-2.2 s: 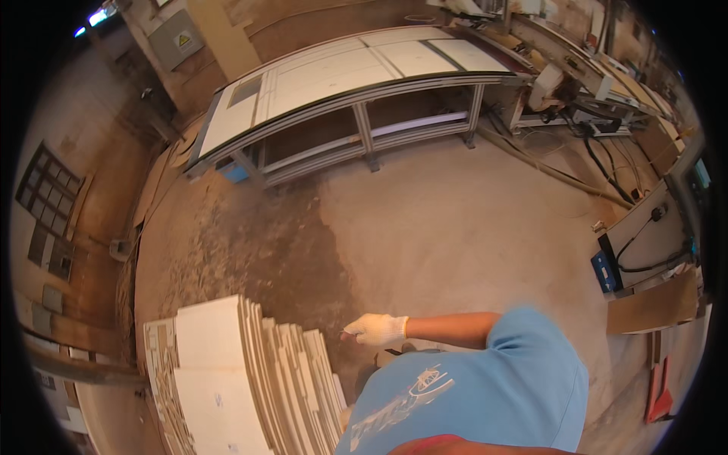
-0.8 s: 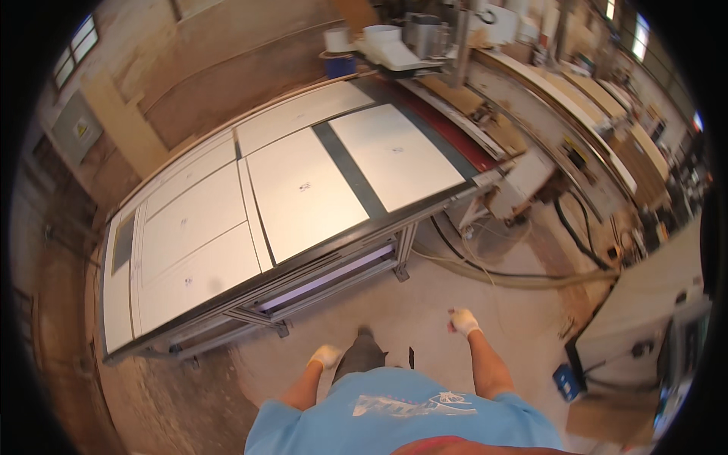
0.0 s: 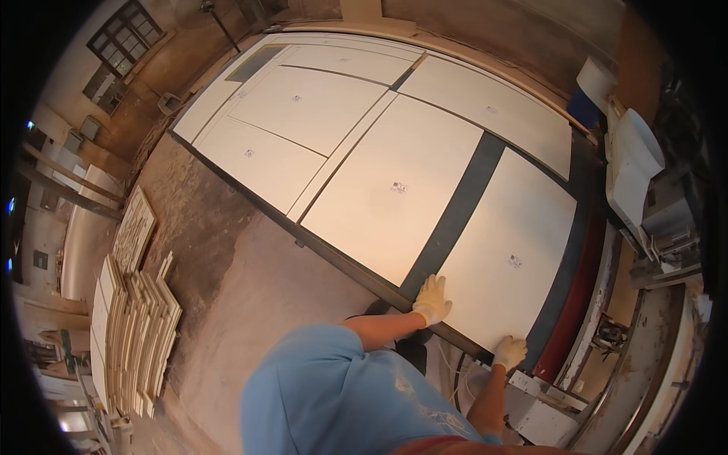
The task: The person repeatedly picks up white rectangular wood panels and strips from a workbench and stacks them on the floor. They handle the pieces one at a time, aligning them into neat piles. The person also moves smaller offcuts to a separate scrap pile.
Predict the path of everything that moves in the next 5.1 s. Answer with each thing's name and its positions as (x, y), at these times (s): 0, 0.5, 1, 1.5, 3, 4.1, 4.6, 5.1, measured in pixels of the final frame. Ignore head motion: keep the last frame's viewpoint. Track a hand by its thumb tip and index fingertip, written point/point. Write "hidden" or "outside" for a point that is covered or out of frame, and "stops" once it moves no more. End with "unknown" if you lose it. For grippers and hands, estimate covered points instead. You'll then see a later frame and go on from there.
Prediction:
white rectangular panel with label: (510, 254) (510, 256) (425, 221) (398, 182) (391, 267) (143, 239) (111, 279) (108, 315)
left hand: (448, 301)/(440, 278) (444, 261)/(431, 269) (353, 243)/(343, 252) (338, 214)/(326, 206) (331, 261)/(320, 268) (128, 308)/(134, 299) (110, 317)/(114, 312) (109, 343)/(119, 346)
right hand: (511, 337)/(522, 342) (522, 327)/(512, 324) (461, 305)/(453, 305) (439, 268)/(455, 271) (424, 323)/(417, 329) (167, 241)/(196, 218) (93, 243)/(100, 231) (93, 289)/(98, 280)

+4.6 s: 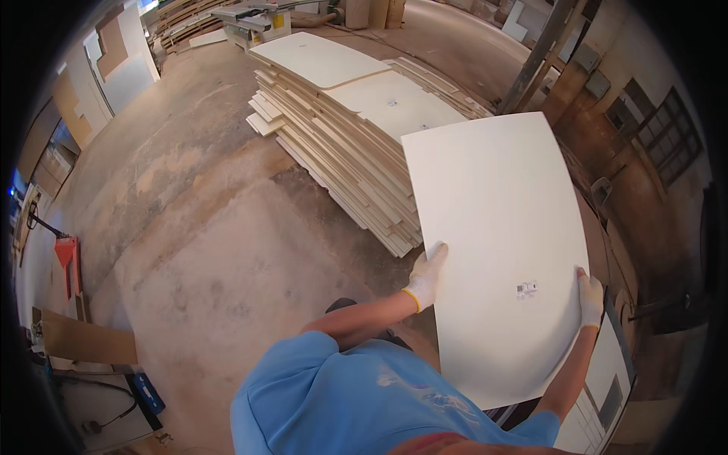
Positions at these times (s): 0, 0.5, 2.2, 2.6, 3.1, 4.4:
white rectangular panel with label: (506, 262) (421, 147) (452, 143) hidden hidden hidden
left hand: (444, 247)/(448, 247) (372, 135)/(365, 150) (408, 257)/(403, 255) (509, 299)/(506, 301) (552, 419)/(554, 415) (558, 403)/(564, 397)
right hand: (580, 268)/(582, 279) (468, 124)/(478, 137) (468, 325)/(468, 324) (499, 395)/(498, 394) outside outside

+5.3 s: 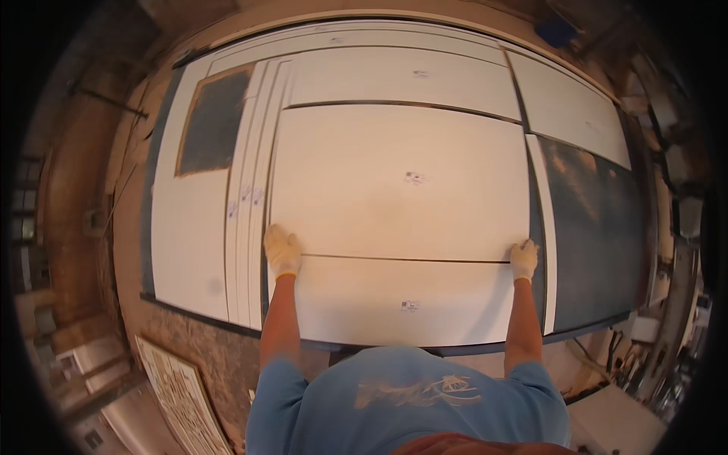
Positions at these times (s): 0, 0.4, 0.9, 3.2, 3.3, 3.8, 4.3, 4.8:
large wide white panel: (404, 182) (416, 179) (415, 227) outside outside outside outside outside
left hand: (291, 235)/(272, 225) (276, 217)/(271, 223) (255, 237)/(265, 247) outside outside outside outside outside
right hand: (516, 246)/(523, 245) (526, 234)/(531, 236) (529, 281)/(523, 291) outside outside outside outside outside

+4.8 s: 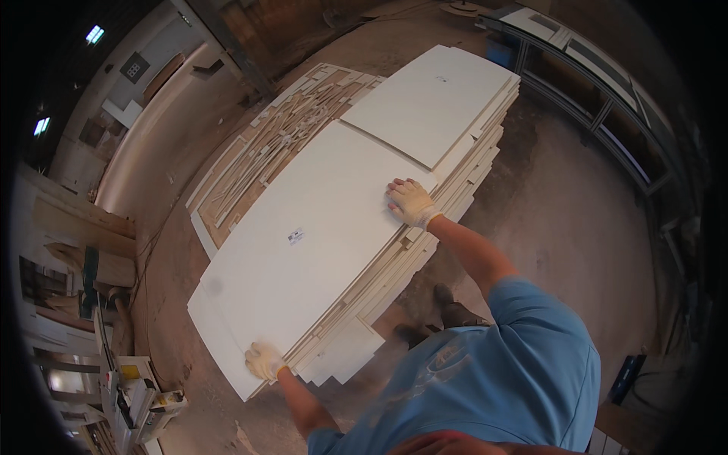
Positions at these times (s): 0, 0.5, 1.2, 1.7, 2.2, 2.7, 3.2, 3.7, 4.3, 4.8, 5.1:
large wide white panel: (301, 245) (312, 233) (322, 202) stops
long white panel with label: (649, 109) (649, 109) (649, 109) (649, 109) (649, 109) (649, 109) (649, 109) (649, 111) (655, 128) (646, 105) (632, 91)
thin white offcut strip: (637, 111) (637, 111) (637, 111) (637, 111) (637, 111) (639, 107) (661, 138) stops
left hand: (253, 344)/(251, 352) (258, 376)/(259, 374) (480, 203)/(481, 205) (606, 168)/(602, 169) (599, 149)/(597, 153) (617, 134)/(614, 137) (636, 110)/(635, 111) (626, 89)/(621, 84) (627, 96)/(623, 100) (627, 76)/(623, 82) (629, 103)/(620, 93)
right hand: (393, 207)/(390, 195) (406, 214)/(401, 208) (587, 170)/(581, 166) (604, 323)/(600, 324) (646, 169)/(645, 169) (642, 129)/(643, 126) (673, 167)/(673, 166) (671, 142)/(673, 145) (680, 174)/(681, 180) (667, 139)/(664, 143) (648, 113)/(644, 116)

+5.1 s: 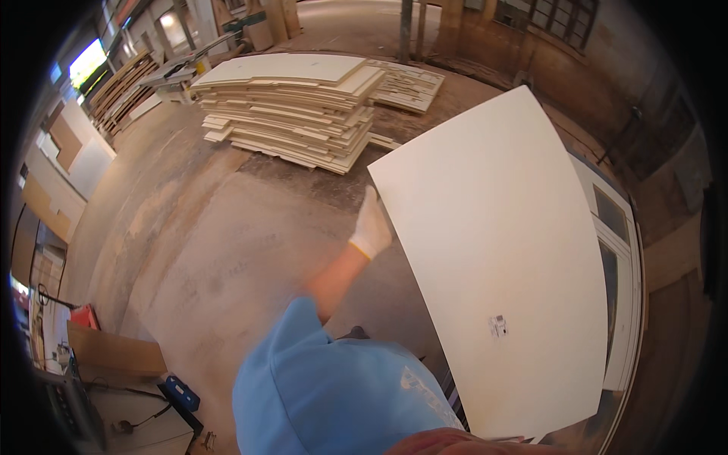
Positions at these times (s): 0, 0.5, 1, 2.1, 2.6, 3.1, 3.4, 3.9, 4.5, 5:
long white panel with label: (498, 279) (342, 163) (302, 94) (309, 74) (320, 66) stops
narrow white panel with label: (555, 296) (555, 296) (555, 296) (555, 296) (555, 296) (555, 296) (555, 296) (549, 286) (522, 293) (500, 304)
left hand: (370, 185)/(402, 184) (267, 206)/(280, 200) (247, 127)/(255, 128) (266, 85)/(264, 91) (273, 131)/(272, 137) (359, 163)/(355, 166) (449, 163)/(446, 168) (546, 219)/(548, 214) (547, 214)/(544, 207) (558, 232)/(554, 221)
right hand: (530, 418)/(523, 411) (485, 219)/(478, 229) (401, 107)/(399, 116) (363, 87)/(367, 93) (355, 83)/(358, 90) (429, 136)/(426, 137) (489, 225)/(490, 230) (530, 289)/(538, 299) (510, 372)/(505, 388) (521, 393)/(514, 408)

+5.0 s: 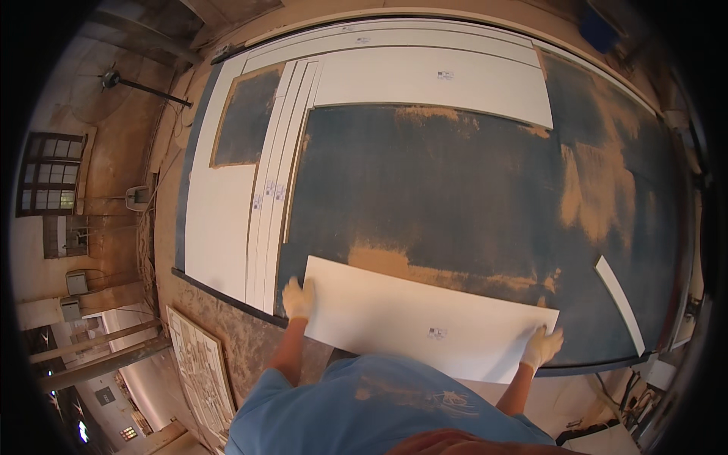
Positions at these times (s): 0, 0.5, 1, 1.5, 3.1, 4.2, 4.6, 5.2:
narrow white panel with label: (438, 78) (439, 78) (425, 165) (402, 319) outside outside outside outside
left hand: (310, 275)/(295, 274) (335, 95)/(318, 97) (317, 162)/(307, 175) (299, 294)/(285, 295) outside/(343, 449) outside outside outside
right hand: (544, 321)/(559, 322) (540, 99)/(551, 101) (576, 188)/(575, 191) (535, 304)/(553, 292) (311, 441)/(315, 428) outside outside outside

